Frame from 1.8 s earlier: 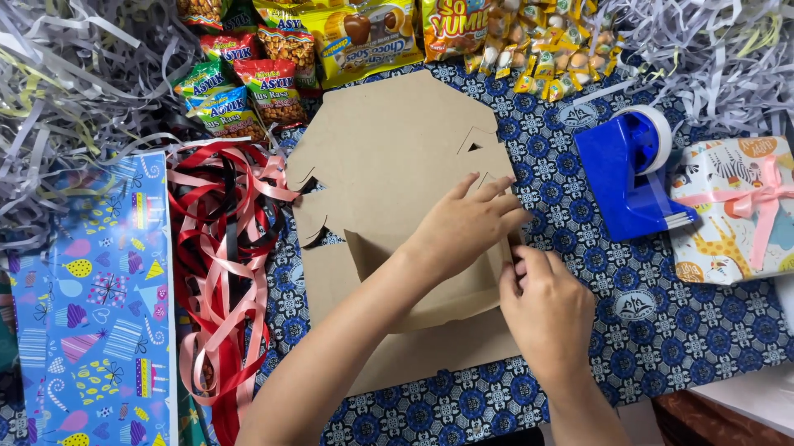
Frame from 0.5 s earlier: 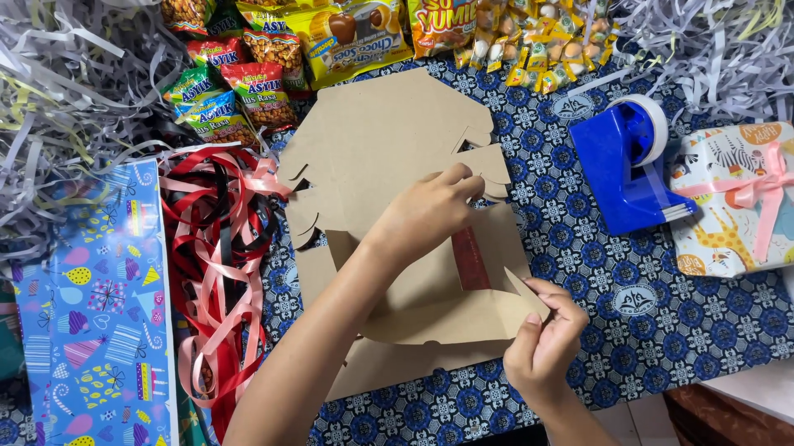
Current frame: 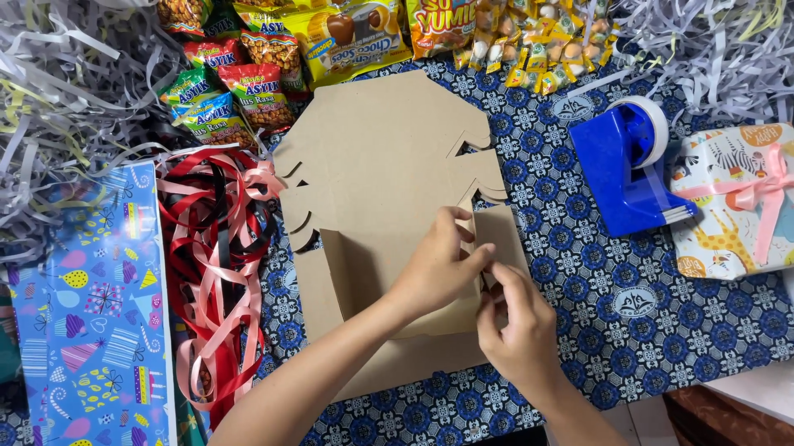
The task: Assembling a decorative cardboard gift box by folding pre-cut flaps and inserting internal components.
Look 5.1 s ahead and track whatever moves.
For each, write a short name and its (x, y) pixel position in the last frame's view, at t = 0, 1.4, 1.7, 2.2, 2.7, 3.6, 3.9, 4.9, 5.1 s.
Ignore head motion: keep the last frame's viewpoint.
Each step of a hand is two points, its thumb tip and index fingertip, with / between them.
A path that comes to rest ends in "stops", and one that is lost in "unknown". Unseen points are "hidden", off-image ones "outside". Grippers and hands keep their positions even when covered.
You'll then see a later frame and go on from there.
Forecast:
left hand: (491, 244)/(470, 221) (443, 251)/(446, 245) (448, 252)/(447, 248) (473, 250)/(472, 240) (472, 255)/(472, 243) (469, 262)/(463, 258) (469, 262)/(464, 256) (482, 237)/(456, 215) (491, 242)/(470, 221)
right hand: (493, 296)/(490, 265) (509, 283)/(501, 258) (505, 283)/(497, 255) (493, 277)/(492, 236) (485, 274)/(491, 255) (486, 259)/(487, 261) (482, 259)/(487, 259) (532, 242)/(514, 193) (513, 245)/(505, 196)

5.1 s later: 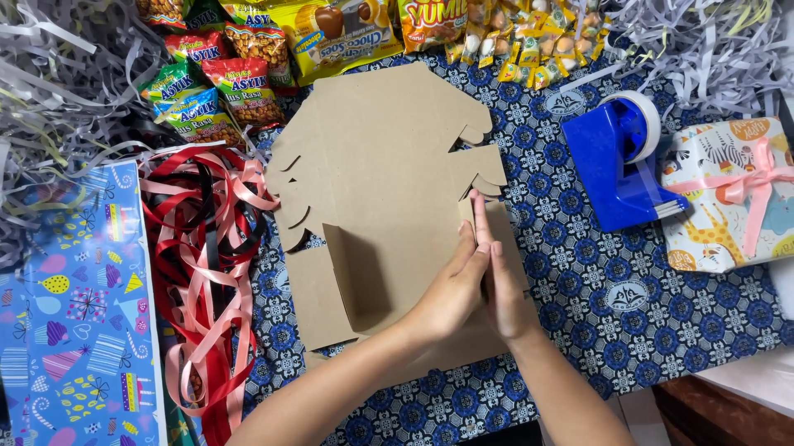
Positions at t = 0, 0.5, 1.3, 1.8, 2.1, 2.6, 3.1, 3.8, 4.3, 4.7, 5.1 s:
brown die-cut cardboard gift box: (392, 208) (389, 209) (388, 206) (391, 211) (399, 227) stops
left hand: (486, 242)/(464, 219) (478, 263)/(466, 234) (485, 273)/(466, 236) (459, 307)/(461, 241) (500, 323)/(473, 259) (351, 240)/(335, 201) (360, 239)/(371, 215) (321, 237)/(342, 252) (363, 249)/(354, 239) (469, 298)/(461, 249) (498, 314)/(481, 260)
right hand: (508, 244)/(499, 194) (489, 270)/(486, 232) (488, 260)/(470, 261) (487, 252)/(476, 257) (493, 280)/(482, 282) (502, 236)/(499, 194) (465, 235)/(458, 190) (481, 224)/(467, 213) (512, 243)/(506, 222) (495, 296)/(490, 271) (498, 295)/(496, 268)

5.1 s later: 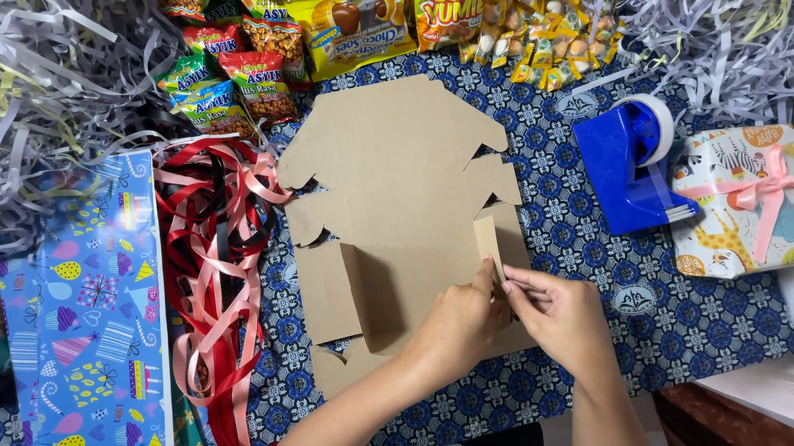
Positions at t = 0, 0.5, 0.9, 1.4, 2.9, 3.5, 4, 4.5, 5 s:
left hand: (507, 311)/(491, 258) (494, 305)/(484, 261) (434, 275)/(422, 232) (368, 292)/(326, 237) (327, 270)/(299, 227) (318, 246)/(293, 224) (326, 239)/(289, 218) (328, 236)/(290, 214) (338, 225)/(321, 192)
right hand: (507, 293)/(506, 266) (501, 276)/(497, 255) (512, 278)/(506, 266) (475, 286)/(494, 217) (504, 226)/(515, 178) (498, 212)/(514, 169) (497, 195)/(499, 163) (505, 196)/(491, 160) (496, 215)/(483, 172)

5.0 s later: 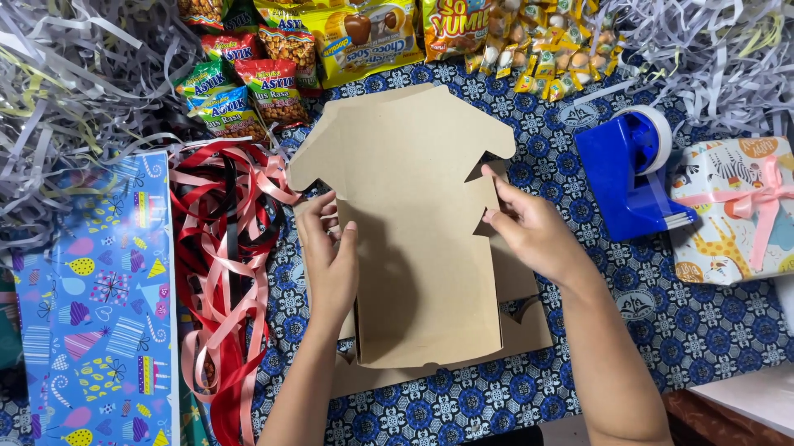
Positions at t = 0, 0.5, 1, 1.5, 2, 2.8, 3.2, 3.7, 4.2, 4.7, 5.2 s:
brown die-cut cardboard gift box: (411, 233) (407, 234) (395, 232) (394, 233) (394, 232) (393, 230) (388, 230) stops
left hand: (348, 226)/(332, 194) (359, 240)/(307, 190) (425, 254)/(451, 219) (426, 257)/(451, 221) (428, 258)/(447, 228) (426, 254)/(445, 229) (432, 267)/(444, 233) (432, 261)/(450, 239) (432, 252)/(451, 240) (435, 255)/(450, 239) (492, 284)/(465, 228)
right hand: (502, 218)/(489, 177) (485, 211)/(481, 176) (481, 209)/(467, 191) (465, 211)/(450, 192) (470, 212)/(448, 195) (459, 214)/(454, 187) (454, 216)/(451, 199) (453, 216)/(450, 210) (466, 205)/(450, 207) (463, 214)/(452, 217) (448, 226)/(451, 215)

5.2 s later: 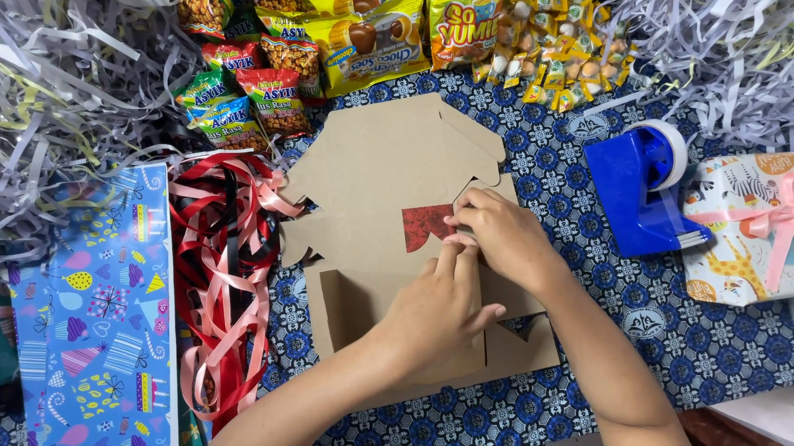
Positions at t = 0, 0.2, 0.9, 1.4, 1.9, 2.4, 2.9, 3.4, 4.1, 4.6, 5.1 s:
brown die-cut cardboard gift box: (390, 245) (388, 246) (389, 247) (392, 247) (392, 250) (392, 253) (395, 253) (395, 258) (402, 247) stops
left hand: (499, 308)/(471, 247) (489, 312)/(476, 248) (485, 311)/(458, 287) (494, 312)/(461, 284) (498, 308)/(461, 276) (457, 286)/(457, 270) (457, 282)/(454, 265) (485, 337)/(461, 294) (494, 325)/(466, 286) (320, 243)/(300, 239) (326, 238)/(285, 221)
right hand: (454, 243)/(457, 232) (449, 237)/(420, 199) (479, 231)/(447, 210) (491, 247)/(468, 253) (498, 250)/(475, 270) (503, 264)/(482, 273) (475, 275)/(456, 261) (469, 276)/(457, 245) (498, 246)/(496, 228) (504, 222)/(498, 207) (507, 223)/(522, 203)

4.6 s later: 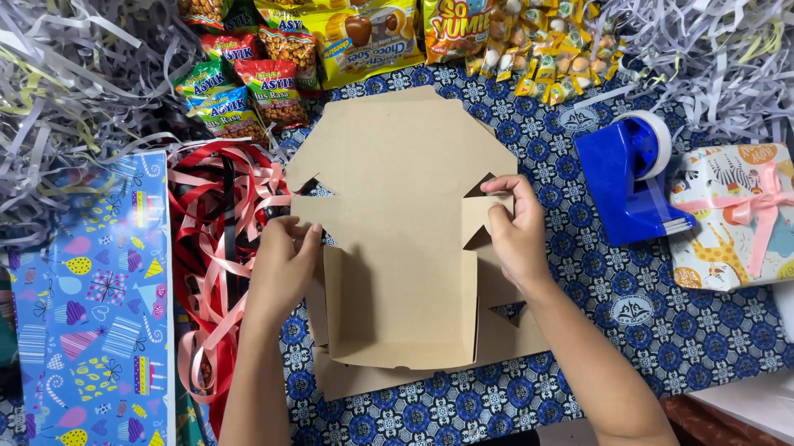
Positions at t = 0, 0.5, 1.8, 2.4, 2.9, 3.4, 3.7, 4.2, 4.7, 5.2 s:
brown die-cut cardboard gift box: (399, 233) (397, 228) (408, 226) (409, 215) (412, 215) (413, 217) (412, 225) (410, 216) (407, 225) (421, 247)
left hand: (315, 225)/(296, 223) (322, 222)/(282, 205) (345, 242)/(346, 186) (346, 232)/(342, 192) (319, 214)/(348, 191) (441, 292)/(435, 255) (430, 284)/(422, 248) (427, 291)/(421, 249) (423, 291)/(422, 266) (430, 292)/(423, 248)
right hand: (495, 207)/(489, 192) (498, 208)/(512, 188) (469, 210)/(469, 179) (477, 205)/(490, 158) (467, 204)/(492, 162) (460, 203)/(480, 174) (463, 204)/(476, 181) (558, 108)/(476, 107) (437, 160)/(419, 145) (514, 203)/(458, 205)

